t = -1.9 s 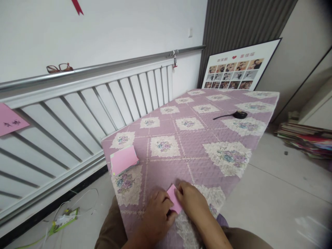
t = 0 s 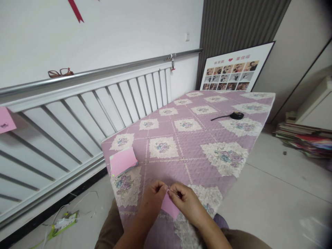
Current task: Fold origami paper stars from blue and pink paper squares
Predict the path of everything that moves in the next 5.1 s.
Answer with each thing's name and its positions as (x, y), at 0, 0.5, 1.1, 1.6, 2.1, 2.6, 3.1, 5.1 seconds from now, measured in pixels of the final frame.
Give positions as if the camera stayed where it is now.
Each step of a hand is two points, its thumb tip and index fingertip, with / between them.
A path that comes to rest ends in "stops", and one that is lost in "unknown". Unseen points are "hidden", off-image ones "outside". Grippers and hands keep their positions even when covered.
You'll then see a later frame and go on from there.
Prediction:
folded pink origami paper: (170, 205) (168, 200) (166, 198) (166, 200) (168, 199) (170, 203) (168, 205) (170, 189)
right hand: (169, 190)/(173, 198) (170, 189)/(172, 195) (171, 190)/(175, 193) (170, 191)/(174, 196) (171, 188)/(176, 193) (170, 190)/(174, 197) (169, 189)/(174, 197) (166, 188)/(165, 190)

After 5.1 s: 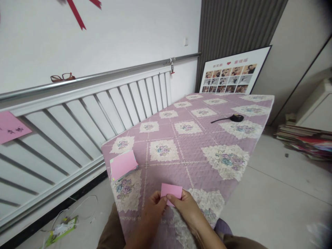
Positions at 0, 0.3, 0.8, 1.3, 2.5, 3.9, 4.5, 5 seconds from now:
folded pink origami paper: (171, 194) (170, 196) (172, 197) (164, 185) (164, 188) (157, 206) (153, 212) (154, 211)
left hand: (169, 196)/(167, 200) (170, 200)/(168, 204) (172, 203)/(170, 208) (166, 192)/(166, 199) unknown
right hand: (166, 192)/(166, 194) (171, 187)/(171, 192) (175, 185)/(175, 194) (166, 192)/(166, 192) (172, 187)/(177, 197) (162, 202)/(162, 200) (158, 207)/(157, 202) (159, 210)/(161, 203)

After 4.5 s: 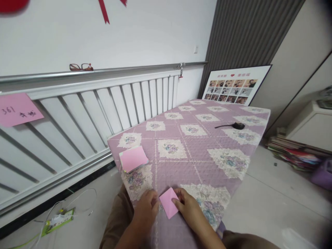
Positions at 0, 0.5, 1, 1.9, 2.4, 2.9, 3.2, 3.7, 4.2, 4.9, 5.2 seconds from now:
left hand: (157, 202)/(159, 200) (165, 205)/(165, 197) (164, 204)/(165, 195) (165, 203)/(169, 192) (165, 204)/(169, 191) (165, 204)/(166, 195) (164, 202)/(165, 197) (162, 197)/(163, 200) (162, 198)/(162, 201) (163, 201)/(162, 202) (163, 202)/(164, 203)
right hand: (174, 199)/(172, 194) (175, 201)/(175, 195) (174, 205)/(175, 197) (174, 202)/(174, 196) (174, 202)/(173, 195) (174, 202)/(174, 197) (175, 201)/(177, 204) (176, 201)/(175, 204) (174, 205)/(174, 210) (176, 208)/(172, 210) (177, 208)/(174, 211)

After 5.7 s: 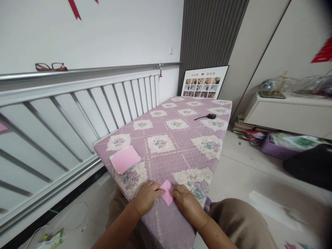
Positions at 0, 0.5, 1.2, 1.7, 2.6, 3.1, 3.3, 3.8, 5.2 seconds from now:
left hand: (161, 195)/(164, 193) (163, 195)/(164, 194) (160, 195)/(161, 193) (155, 196)/(160, 190) (164, 205)/(170, 195) (165, 205)/(170, 197) (164, 203)/(170, 196) (164, 206)/(170, 196) (161, 203)/(170, 194)
right hand: (173, 194)/(170, 198) (176, 195)/(171, 196) (174, 201)/(165, 194) (173, 200)/(164, 194) (184, 198)/(178, 192) (171, 186)/(171, 185) (173, 187)/(171, 186) (174, 185)/(172, 188) (173, 196)/(173, 198)

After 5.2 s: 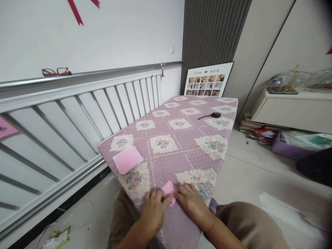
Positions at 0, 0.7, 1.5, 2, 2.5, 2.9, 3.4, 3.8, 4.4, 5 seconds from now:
left hand: (163, 204)/(172, 195) (163, 209)/(173, 199) (164, 209)/(173, 199) (166, 208)/(173, 201) (167, 212)/(173, 202) (166, 211)/(173, 201) (163, 192)/(163, 188) (164, 194)/(163, 185) (164, 194)/(164, 189) (163, 192)/(165, 191)
right hand: (175, 197)/(176, 199) (177, 197)/(174, 197) (172, 189)/(176, 176) (178, 190)/(183, 178) (184, 190)/(185, 179) (175, 192)/(175, 187) (175, 194)/(175, 186) (174, 193)/(176, 186) (175, 193)/(175, 185) (173, 192)/(172, 189)

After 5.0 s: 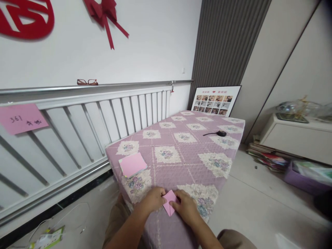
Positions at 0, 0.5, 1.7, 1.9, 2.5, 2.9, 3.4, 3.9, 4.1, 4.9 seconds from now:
folded pink origami paper: (170, 203) (167, 199) (169, 216) stops
left hand: (163, 201)/(165, 200) (161, 197)/(162, 197) (162, 221)/(163, 224) (162, 221)/(162, 224) (162, 215)/(161, 220) (162, 215)/(160, 219) (162, 214)/(161, 218) (161, 213)/(162, 213) (167, 218)/(169, 218) (169, 218)/(172, 219)
right hand: (173, 202)/(172, 199) (169, 198)/(170, 201) (175, 221)/(177, 223) (174, 219)/(179, 224) (175, 213)/(179, 221) (174, 212)/(179, 220) (174, 212)/(179, 219) (175, 212)/(179, 218) (175, 212)/(179, 219) (177, 217)/(175, 216)

